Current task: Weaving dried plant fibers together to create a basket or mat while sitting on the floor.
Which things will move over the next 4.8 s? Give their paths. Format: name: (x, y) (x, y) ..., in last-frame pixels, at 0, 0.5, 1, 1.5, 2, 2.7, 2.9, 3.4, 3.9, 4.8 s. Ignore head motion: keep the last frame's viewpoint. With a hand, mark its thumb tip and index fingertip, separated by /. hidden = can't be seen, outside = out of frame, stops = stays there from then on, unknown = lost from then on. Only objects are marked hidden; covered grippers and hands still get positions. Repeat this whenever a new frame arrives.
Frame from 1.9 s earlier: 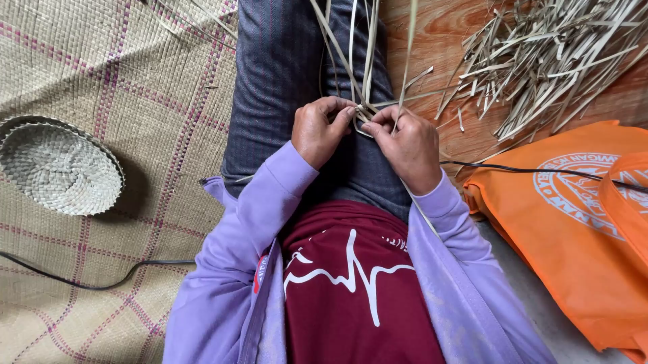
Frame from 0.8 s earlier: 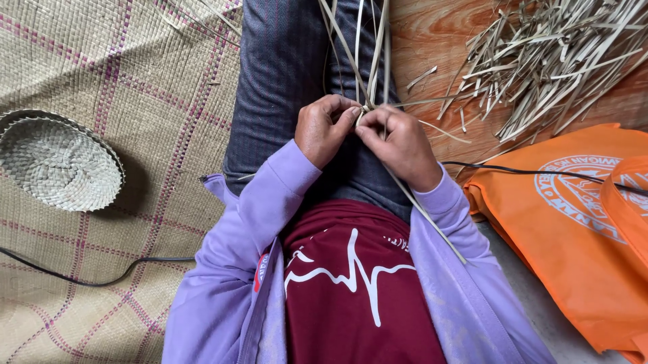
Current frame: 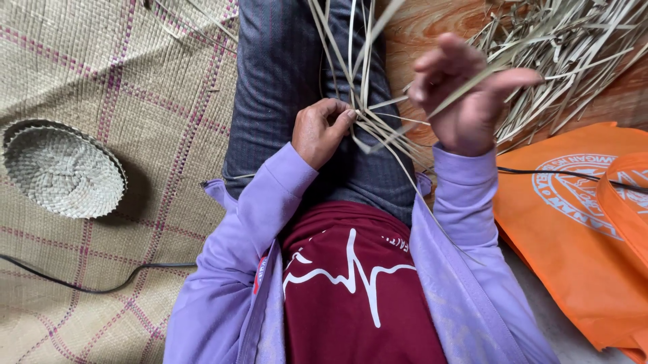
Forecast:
partly woven bunch of dried fiber strips: (359, 113) (360, 117) (359, 115) (360, 128) (354, 121) (352, 111) (353, 110) (350, 114) (347, 107) (349, 109)
left hand: (350, 116)/(351, 118) (353, 118)/(352, 121) (353, 116)/(353, 115) (345, 97)/(356, 97) (373, 122)/(365, 112) unknown
right hand: (534, 84)/(446, 41) (374, 118)/(370, 122) (364, 115)/(351, 129) (368, 124)/(367, 141) (363, 139)/(350, 145) (353, 103)/(356, 125) (354, 107)/(356, 126) (349, 123)/(355, 134) (397, 128)/(388, 104) (354, 111)/(352, 102)

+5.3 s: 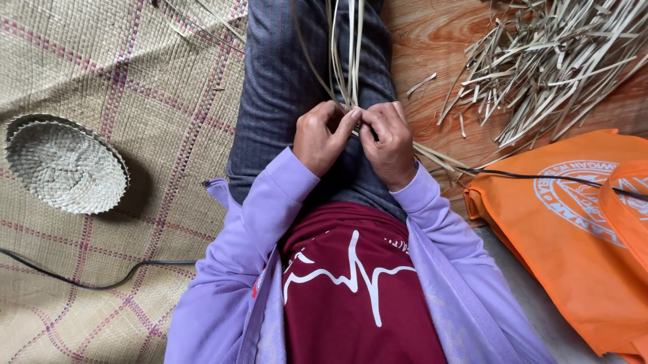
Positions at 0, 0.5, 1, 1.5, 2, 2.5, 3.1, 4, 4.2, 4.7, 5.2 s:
partly woven bunch of dried fiber strips: (354, 112) (355, 113) (355, 113) (353, 119) (355, 119) (347, 110) (338, 91) (338, 92) (336, 91) (340, 101) (345, 114)
left hand: (356, 114)/(349, 118) (350, 105)/(347, 115) (357, 107)/(347, 118) (345, 117)/(343, 120) (342, 118)/(347, 114) (344, 115)/(340, 117) (341, 113)/(338, 116) stops
right hand: (361, 116)/(355, 114) (357, 124)/(355, 122) (358, 130)/(358, 122) (357, 130)/(358, 125) (362, 127)/(362, 116) (356, 111)/(356, 99) (328, 76)/(334, 37) (323, 28)/outside (321, 31)/outside (331, 27)/(324, 24) (362, 105)/(361, 88)

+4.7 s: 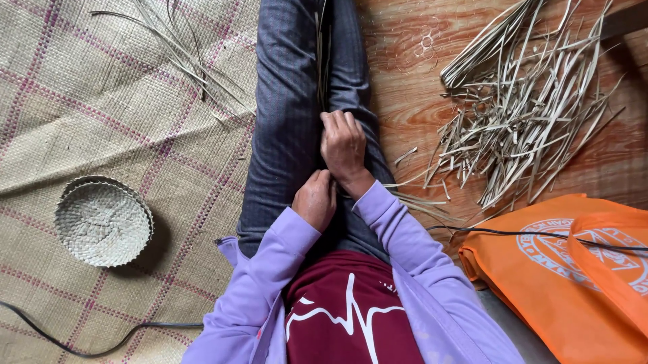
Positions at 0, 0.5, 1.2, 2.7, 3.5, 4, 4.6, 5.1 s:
partly woven bunch of dried fiber strips: (334, 174) (338, 185) (338, 190) (341, 177) (348, 201) stops
single long dried fiber strip: hidden hidden hidden (212, 118) (226, 161) (302, 168) (361, 179) (347, 194)
left hand: (334, 183)/(330, 184) (335, 182)/(331, 185) (322, 187)/(327, 187) (258, 125)/(255, 124) (281, 166)/(286, 164) (288, 178)/(294, 175) (359, 189)/(353, 194) (330, 218)/(325, 223)
right hand: (328, 121)/(322, 119) (352, 176)/(351, 163) (378, 206)/(380, 186) (308, 212)/(298, 202) (347, 170)/(347, 171) (442, 148)/(445, 151) (396, 145)/(388, 146) (436, 126)/(430, 121)

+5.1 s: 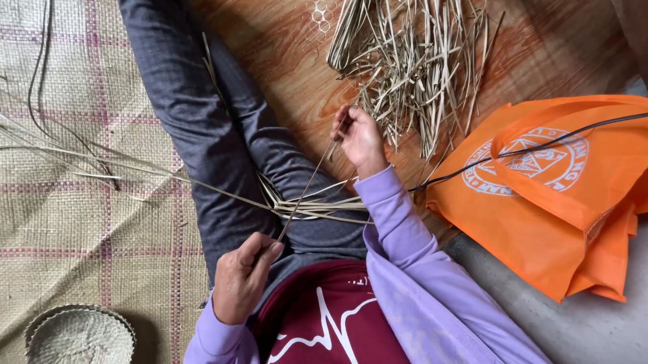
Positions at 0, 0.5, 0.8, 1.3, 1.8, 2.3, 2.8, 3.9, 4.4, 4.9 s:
single long dried fiber strip: (294, 214) (313, 202) (324, 206) (313, 217) (324, 221) (328, 224) (327, 230) (235, 256) (248, 252) (239, 262)
left hand: (277, 249)/(275, 255) (289, 218)/(290, 204) (312, 192)/(319, 191) (308, 181)/(310, 176) (312, 174)/(313, 170) (308, 155)/(309, 151) (259, 126)/(269, 126) (210, 288)/(214, 284) (202, 263)/(204, 261) (272, 219)/(270, 224)
right hand: (353, 110)/(345, 108) (310, 158)/(305, 165) (308, 172)/(301, 177) (305, 188)/(308, 201) (314, 186)/(319, 201) (317, 198)/(324, 213) (328, 202)/(326, 213) (277, 212)/(280, 210) (285, 199)/(291, 197) (288, 207)/(287, 205)

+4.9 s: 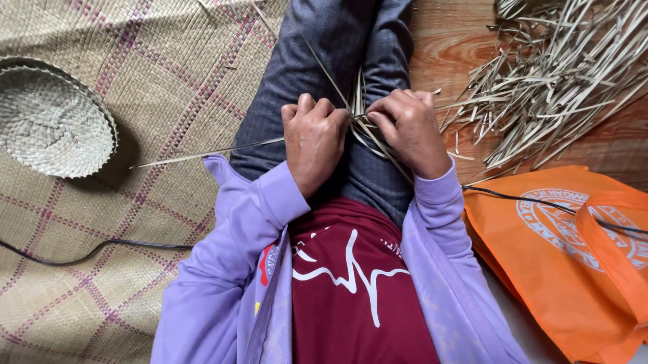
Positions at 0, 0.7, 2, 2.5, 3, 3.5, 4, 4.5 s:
single long dried fiber strip: (286, 140) (293, 150) (304, 146) (320, 136) (324, 137) (349, 121) stops
left hand: (351, 118)/(345, 122) (352, 121)/(359, 119) (357, 116)/(360, 116) (349, 120)/(358, 117) (356, 121)/(360, 118) (354, 121)/(352, 120) (357, 120)/(358, 117) (360, 119)/(362, 117)
right hand: (370, 115)/(371, 113) (371, 119)/(375, 118) (376, 122)/(376, 116) (372, 119)/(374, 116) (373, 117)/(376, 116) (558, 69)/(565, 72) (371, 94)/(372, 90) (364, 103)/(366, 96)

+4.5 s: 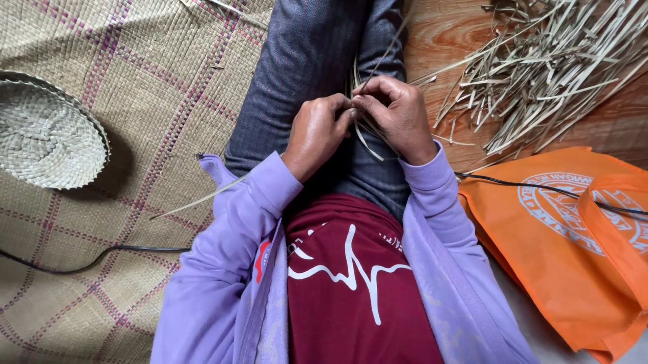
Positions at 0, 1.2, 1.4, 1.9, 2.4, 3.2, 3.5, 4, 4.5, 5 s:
single long dried fiber strip: (339, 116) (340, 118) (358, 118) (369, 124) (273, 92) (288, 104) (288, 113) (285, 148) stops
left hand: (352, 115)/(353, 113) (345, 120)/(350, 115) (352, 121)/(357, 112) (340, 127)/(346, 117) (327, 109)/(329, 96) (111, 97)/(90, 89) (334, 122)/(328, 106) (343, 126)/(335, 126) (345, 116)/(344, 116) (345, 117)/(347, 115)
right hand: (354, 99)/(356, 92) (361, 108)/(362, 104) (349, 134)/(354, 129) (391, 122)/(384, 119) (450, 90)/(450, 70) (364, 118)/(366, 119) (362, 111)/(367, 112) (363, 110)/(370, 111) (364, 110)/(372, 111) (366, 106)/(367, 102)

